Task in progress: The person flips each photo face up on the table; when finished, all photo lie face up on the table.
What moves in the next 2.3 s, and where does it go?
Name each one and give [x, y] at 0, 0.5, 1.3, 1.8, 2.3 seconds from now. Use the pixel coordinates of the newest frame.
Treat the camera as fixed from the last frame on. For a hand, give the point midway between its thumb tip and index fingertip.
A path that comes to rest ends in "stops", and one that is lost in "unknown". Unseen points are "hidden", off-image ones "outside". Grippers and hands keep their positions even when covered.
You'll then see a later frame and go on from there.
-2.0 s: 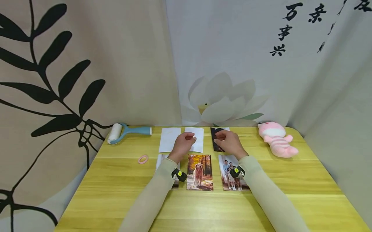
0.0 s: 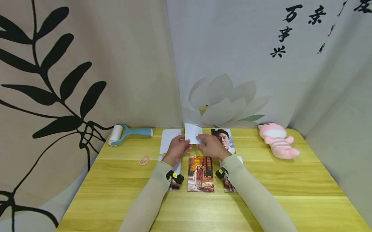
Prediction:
left hand: [186, 138] [186, 135] [200, 140] [192, 135] [185, 139]
right hand: [193, 141] [193, 136] [197, 132] [198, 133] [199, 134]

